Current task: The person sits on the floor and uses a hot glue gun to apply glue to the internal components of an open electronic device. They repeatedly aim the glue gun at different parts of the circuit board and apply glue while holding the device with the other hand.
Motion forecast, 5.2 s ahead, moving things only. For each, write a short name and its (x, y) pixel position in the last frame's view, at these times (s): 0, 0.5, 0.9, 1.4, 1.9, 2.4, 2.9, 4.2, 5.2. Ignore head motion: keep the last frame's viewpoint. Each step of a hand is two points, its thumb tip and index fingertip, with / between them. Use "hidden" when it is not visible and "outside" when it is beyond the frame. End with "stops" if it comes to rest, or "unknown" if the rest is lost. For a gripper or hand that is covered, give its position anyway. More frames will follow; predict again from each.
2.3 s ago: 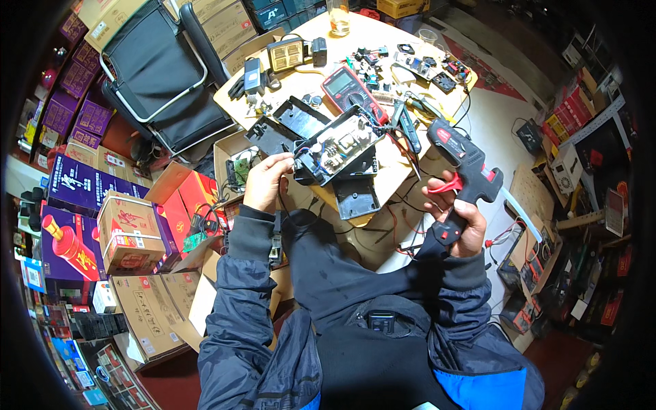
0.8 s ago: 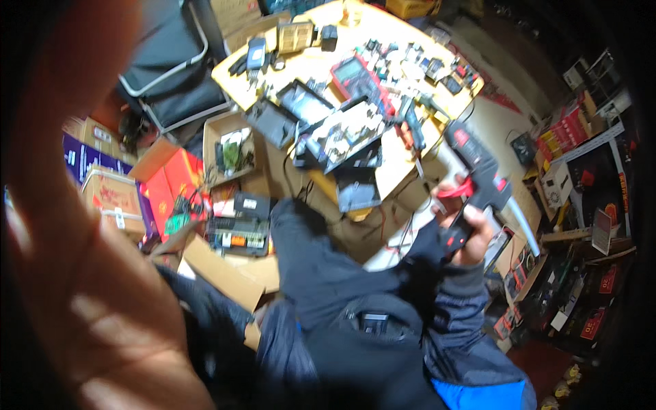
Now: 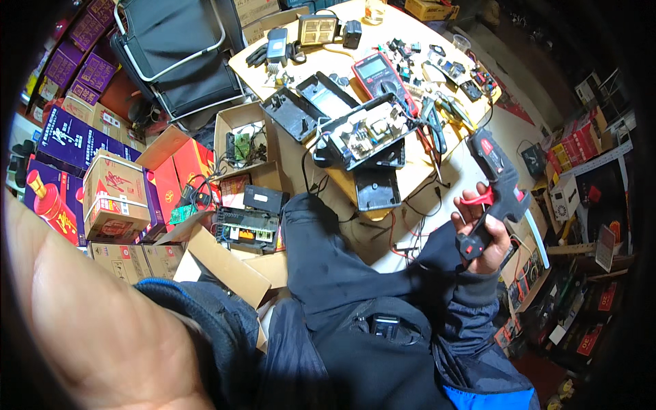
black and red hot glue gun: (501, 182) (500, 180) (498, 181) (490, 181) (489, 181) (502, 214) (494, 228) (504, 217) (497, 152)
right hand: (490, 222)/(477, 183) (488, 220)/(475, 183) (485, 222)/(472, 185) (476, 219)/(464, 186) (476, 209)/(467, 184) (496, 222)/(489, 210) (488, 229)/(481, 223) (489, 236)/(486, 218) (484, 192)/(472, 159)

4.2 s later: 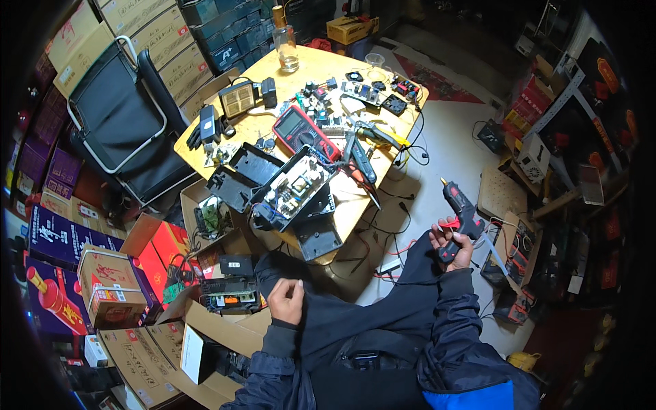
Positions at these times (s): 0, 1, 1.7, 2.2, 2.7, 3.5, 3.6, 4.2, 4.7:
black and red hot glue gun: (465, 211) (421, 163) (406, 159) (430, 186) (433, 195) (381, 157) (381, 157) (369, 147) (368, 147)
left hand: (299, 282)/(297, 285) (307, 215)/(280, 172) (292, 227)/(253, 181) (286, 221)/(258, 171) (278, 227)/(263, 175) (326, 274)/(321, 259) (327, 275)/(322, 259) (329, 275)/(324, 260) (347, 240)/(336, 197)
right hand: (456, 235)/(448, 219) (417, 207)/(399, 178) (402, 195)/(384, 172) (423, 225)/(407, 199) (426, 234)/(410, 209) (366, 195)/(366, 185) (365, 194)/(364, 188) (358, 191)/(358, 170) (357, 191)/(354, 175)

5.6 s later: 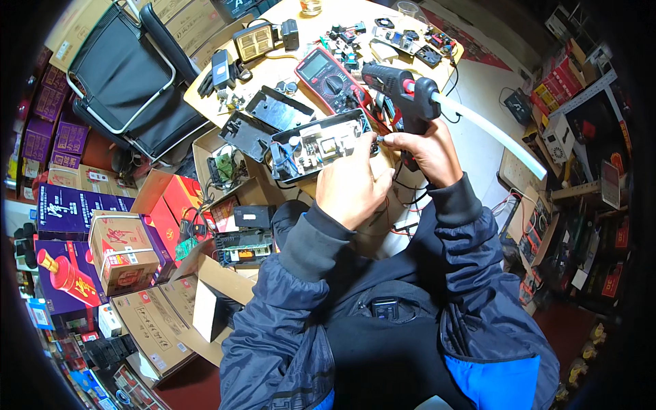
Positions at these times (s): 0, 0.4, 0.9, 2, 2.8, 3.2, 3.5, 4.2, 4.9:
black and red hot glue gun: (403, 92) (400, 93) (396, 92) (477, 124) (471, 168) (482, 171) (483, 175) (417, 188) (404, 188)
open black case with circuit board: (322, 145) (322, 144) (322, 145) (324, 145) (323, 144) (326, 168) (320, 215) (327, 227) (323, 222)
left hand: (389, 173)/(372, 140) (390, 173)/(370, 141) (389, 169)/(371, 139) (355, 211)/(348, 188) (296, 171)/(309, 168) (281, 186)/(295, 174) (263, 212)/(282, 190) (281, 228)/(300, 203) (353, 256)/(322, 217)
right hand: (391, 140)/(391, 117) (390, 142)/(389, 122) (390, 140)/(389, 120) (453, 155)/(451, 132) (458, 211)/(446, 178) (466, 215)/(454, 180) (459, 219)/(449, 178) (385, 245)/(387, 198) (379, 241)/(384, 199)

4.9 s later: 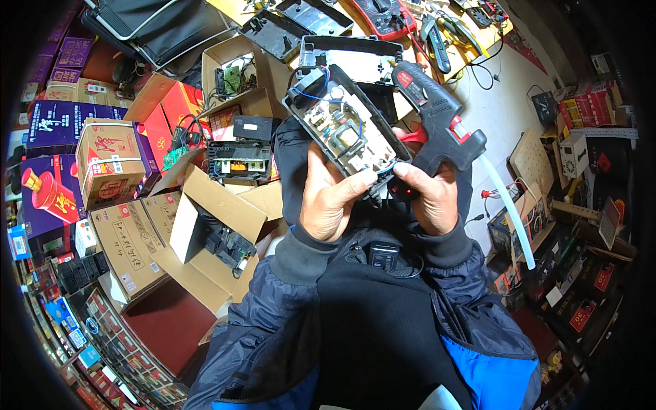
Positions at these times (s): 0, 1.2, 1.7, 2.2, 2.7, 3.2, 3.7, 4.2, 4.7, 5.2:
left hand: (370, 176)/(341, 127) (366, 169)/(346, 128) (368, 173)/(358, 130) (367, 177)/(357, 131) (364, 173)/(357, 129) (364, 175)/(357, 130) stops
right hand: (401, 167)/(412, 126) (397, 167)/(409, 127) (397, 170)/(405, 134) (397, 167)/(405, 135) (394, 168)/(400, 140) (395, 165)/(398, 143) (394, 165)/(396, 148) (392, 172)/(395, 145) (392, 168)/(402, 140) (394, 163)/(404, 140)

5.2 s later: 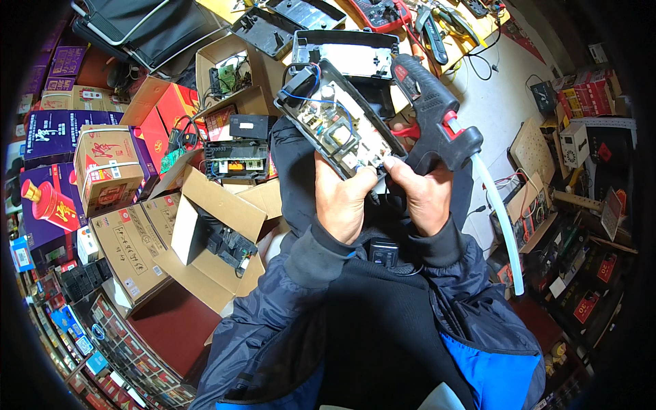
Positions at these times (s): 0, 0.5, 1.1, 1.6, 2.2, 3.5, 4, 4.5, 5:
black and red hot glue gun: (438, 112) (442, 110) (466, 113) (523, 132) (495, 127) (463, 142) (458, 147) (456, 159) (455, 157)
open black case with circuit board: (339, 123) (343, 123) (333, 115) (314, 112) (315, 123) (313, 121) (305, 119) (290, 119) (289, 117)
left hand: (368, 170)/(355, 131) (374, 174)/(354, 130) (350, 170)/(335, 117) (306, 159)/(306, 110) (284, 133)/(310, 110) (274, 132)/(309, 108) (264, 132)/(296, 106) (255, 132)/(283, 102) (253, 132)/(280, 102)
right hand: (392, 158)/(402, 135) (396, 155)/(405, 129) (434, 141)/(435, 118) (498, 185)/(490, 132) (481, 189)/(464, 139) (453, 200)/(435, 153) (452, 206)/(432, 157) (450, 215)/(431, 168) (447, 215)/(428, 166)

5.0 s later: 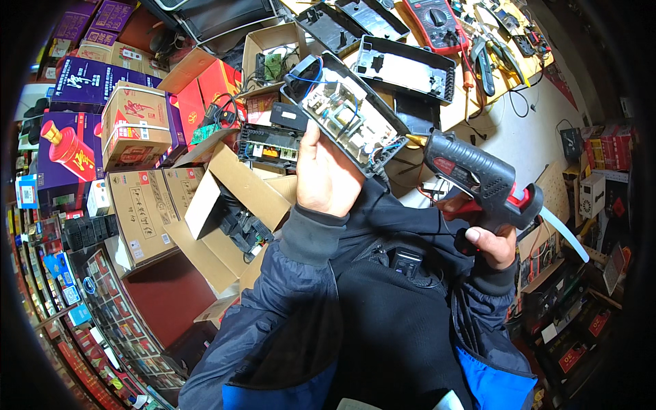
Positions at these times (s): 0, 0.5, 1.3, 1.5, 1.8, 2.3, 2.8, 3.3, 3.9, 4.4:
open black case with circuit board: (345, 114) (345, 119) (346, 114) (345, 113) (343, 115) (341, 115) (349, 117) (351, 121) (362, 135) (373, 140)
left hand: (308, 121)/(339, 98) (300, 121)/(336, 99) (302, 123)/(336, 100) (296, 122)/(336, 98) (296, 117)/(340, 96) (294, 118)/(341, 96) (306, 120)/(344, 99) (311, 123)/(347, 102) (323, 134)/(364, 113) (335, 141)/(370, 121)

